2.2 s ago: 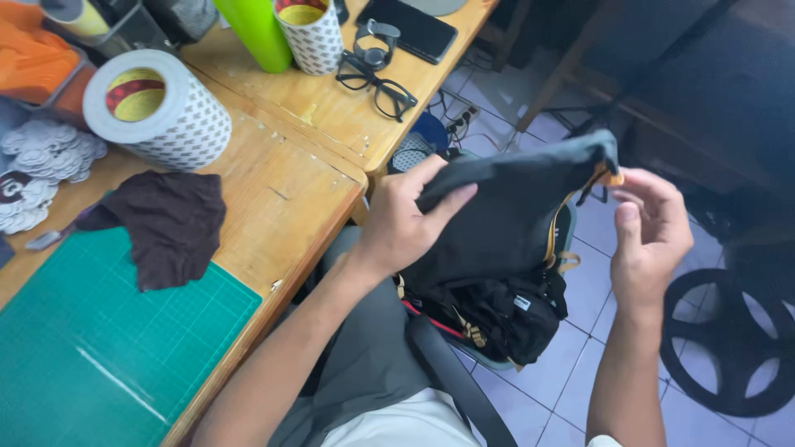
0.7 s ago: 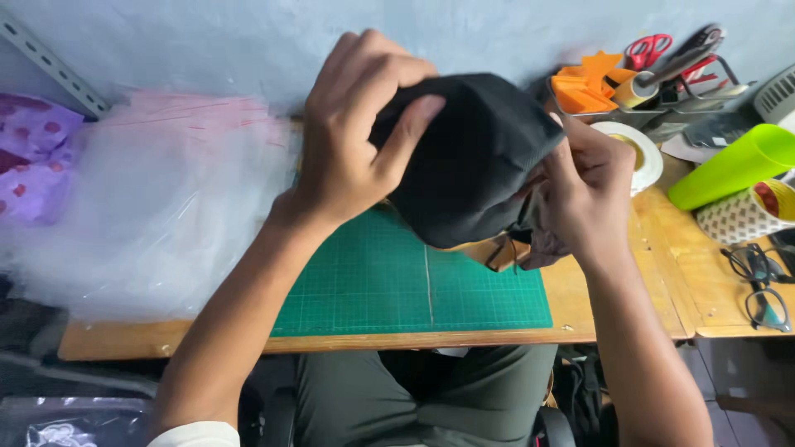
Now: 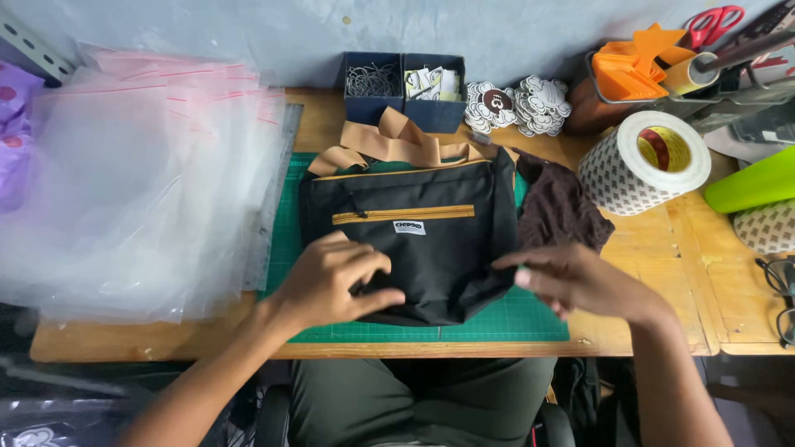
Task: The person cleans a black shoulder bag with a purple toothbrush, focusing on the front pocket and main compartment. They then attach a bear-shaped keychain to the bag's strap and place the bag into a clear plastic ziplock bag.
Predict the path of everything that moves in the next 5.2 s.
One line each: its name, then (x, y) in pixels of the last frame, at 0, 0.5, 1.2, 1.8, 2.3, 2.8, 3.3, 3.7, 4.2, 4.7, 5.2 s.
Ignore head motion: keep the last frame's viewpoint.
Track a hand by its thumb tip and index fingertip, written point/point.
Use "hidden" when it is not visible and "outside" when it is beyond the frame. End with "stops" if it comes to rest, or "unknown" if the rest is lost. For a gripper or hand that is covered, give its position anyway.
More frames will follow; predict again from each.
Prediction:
black shoulder bag with tan strap: (410, 242) (417, 244) (415, 251) (423, 245) (425, 244) (423, 247) (424, 249) (425, 248) (432, 246) (430, 245) (437, 251)
purple toothbrush: hidden hidden (442, 183) (451, 196) (421, 190) (495, 200) (521, 190) (505, 212) (382, 205) (413, 172) (420, 165)
left hand: (402, 300)/(385, 275) (443, 259)/(437, 211) (348, 208)/(317, 174) (318, 204)/(324, 177) (324, 204)/(324, 175) (327, 207)/(327, 177) (331, 206)/(329, 181) (331, 206)/(330, 181) (328, 205)/(339, 178) (329, 209)/(335, 182) (336, 218)/(340, 189)
right hand: (518, 281)/(496, 262) (511, 158)/(511, 151) (453, 191)/(444, 180) (462, 202)/(463, 199) (429, 196)/(433, 198) (505, 213)/(514, 216) (539, 199)/(535, 201) (520, 223)/(518, 220) (397, 204)/(390, 199) (429, 176)/(424, 173) (435, 172)/(429, 169)

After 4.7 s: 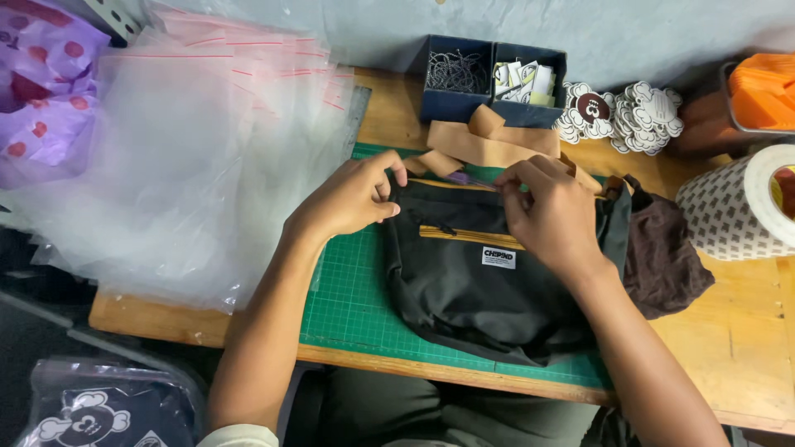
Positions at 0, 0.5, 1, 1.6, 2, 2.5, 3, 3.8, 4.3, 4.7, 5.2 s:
purple toothbrush: (494, 186) (504, 179) (491, 183) (462, 208) (575, 235) (670, 237) (462, 239) (464, 196) (461, 272) (478, 221) (518, 213)
left hand: (392, 213)/(402, 184) (398, 224)/(405, 191) (402, 225)/(406, 190) (401, 225)/(406, 198) (447, 237)/(452, 203) (441, 240)/(451, 208) (406, 216)/(384, 213) (394, 207)/(401, 211) (397, 203)/(403, 202) (398, 213)/(398, 198) (418, 217)/(420, 203)
right hand: (507, 189)/(503, 185) (514, 185)/(508, 181) (507, 189)/(507, 182) (475, 208)/(470, 205) (595, 241)/(592, 241) (708, 263)/(695, 252) (485, 240)/(478, 235) (484, 201)/(479, 199) (473, 263)/(469, 268) (494, 225)/(491, 225) (538, 216)/(534, 216)

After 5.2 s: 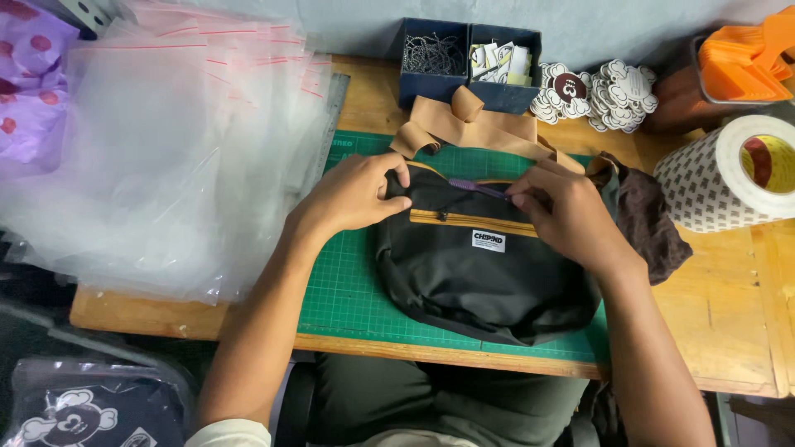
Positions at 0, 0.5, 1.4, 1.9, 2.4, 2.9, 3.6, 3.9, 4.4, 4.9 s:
purple toothbrush: (499, 194) (504, 191) (473, 213) (537, 244) (539, 184) (513, 213) (483, 216) (560, 238) (622, 245) (581, 244)
left hand: (400, 200)/(402, 188) (407, 212)/(411, 183) (431, 238)/(424, 184) (431, 243)/(428, 187) (432, 243)/(429, 177) (430, 245)/(436, 180) (433, 245)/(441, 180) (427, 244)/(439, 179) (427, 228)/(436, 172) (517, 296)/(527, 201)
right hand: (519, 195)/(515, 195) (523, 196)/(517, 195) (484, 226)/(484, 218) (553, 267)/(555, 268) (549, 197)/(546, 196) (526, 219)/(524, 218) (496, 222)/(494, 216) (578, 253)/(577, 252) (640, 259)/(639, 250) (589, 250)/(593, 244)

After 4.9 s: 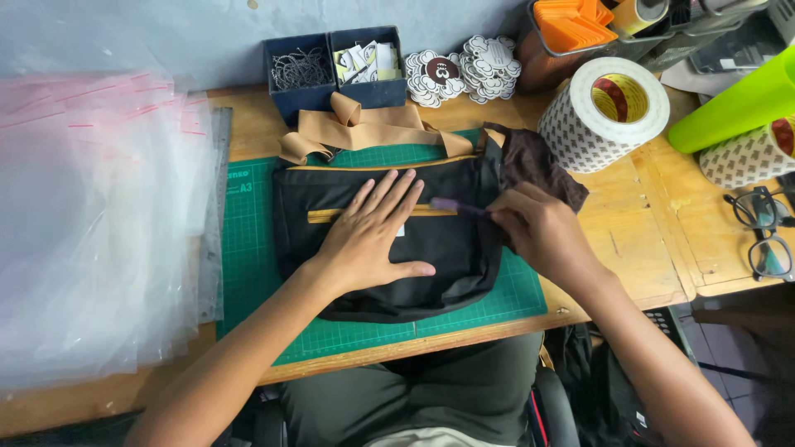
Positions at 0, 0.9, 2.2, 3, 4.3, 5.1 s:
purple toothbrush: (483, 212) (518, 193) (518, 193) (504, 206) (481, 263) (509, 239)
left hand: (433, 277)/(421, 185) (429, 264)/(426, 196) (418, 235)/(415, 208) (417, 208)/(411, 212) (428, 329)/(412, 213) (427, 325)/(415, 215)
right hand: (492, 216)/(493, 209) (547, 201)/(540, 197) (504, 223)/(521, 206) (505, 222)/(509, 224) (497, 262)/(497, 264) (525, 238)/(525, 239)

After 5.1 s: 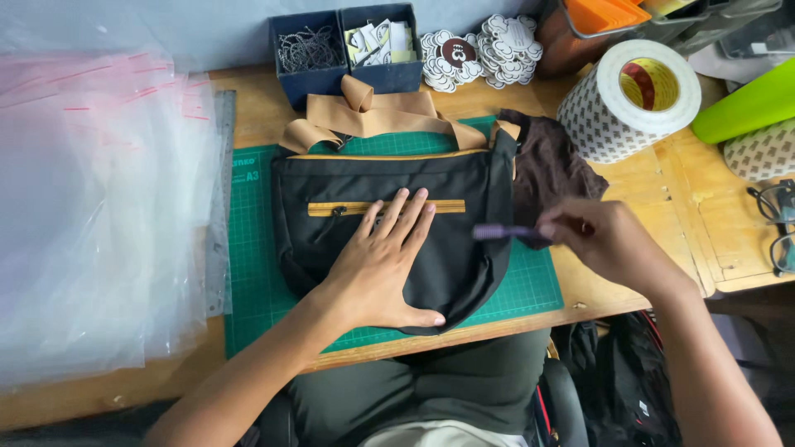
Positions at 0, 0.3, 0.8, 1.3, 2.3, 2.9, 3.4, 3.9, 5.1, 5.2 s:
purple toothbrush: (527, 232) (567, 178) (530, 229) (516, 180) (519, 284) (502, 316) (517, 241) (426, 279) (319, 176) (320, 204)
left hand: (442, 320)/(431, 207) (456, 299)/(451, 214) (458, 244)/(448, 252) (446, 257)/(434, 265) (464, 247)/(460, 259) (464, 235)/(460, 246) (405, 258)/(418, 218) (381, 232)/(403, 209) (272, 267)/(267, 289) (271, 266)/(269, 285)
right hand: (544, 231)/(544, 232) (588, 187)/(591, 189) (541, 235)/(536, 227) (533, 188)/(530, 179) (529, 278)/(525, 279) (516, 308)/(508, 310) (544, 244)/(533, 239) (434, 265)/(434, 265) (332, 176)/(335, 169) (330, 201)/(331, 193)

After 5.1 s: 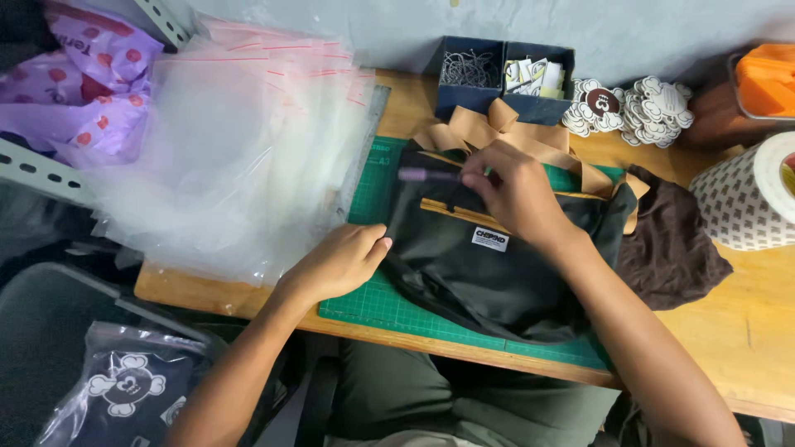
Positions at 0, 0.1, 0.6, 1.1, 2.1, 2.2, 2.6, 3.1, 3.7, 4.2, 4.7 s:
black shoulder bag with tan strap: (494, 248) (494, 248) (497, 249) (497, 251) (502, 253) (501, 252) (500, 248) (509, 250) (519, 244) (555, 195) (506, 263)
purple toothbrush: (451, 176) (442, 201) (452, 156) (447, 193) (420, 271) (442, 284) (502, 268) (456, 127) (404, 212) outside (606, 225)
left hand: (386, 241)/(374, 258) (386, 240)/(375, 257) (398, 246)/(383, 255) (381, 238)/(385, 228) (401, 244)/(401, 218) (400, 242)/(401, 218) (397, 242)/(408, 211) (404, 286)/(402, 264) (421, 291)/(418, 248) (401, 220)/(370, 160) (409, 201)/(416, 175)
right hand: (461, 180)/(468, 174) (452, 201)/(456, 194) (463, 157)/(461, 157) (459, 198)/(461, 189) (437, 253)/(434, 258) (468, 273)/(463, 280) (530, 252)/(519, 257) (465, 129)/(471, 128) (405, 219)/(428, 185) (742, 137)/(725, 37) (625, 242)/(611, 224)

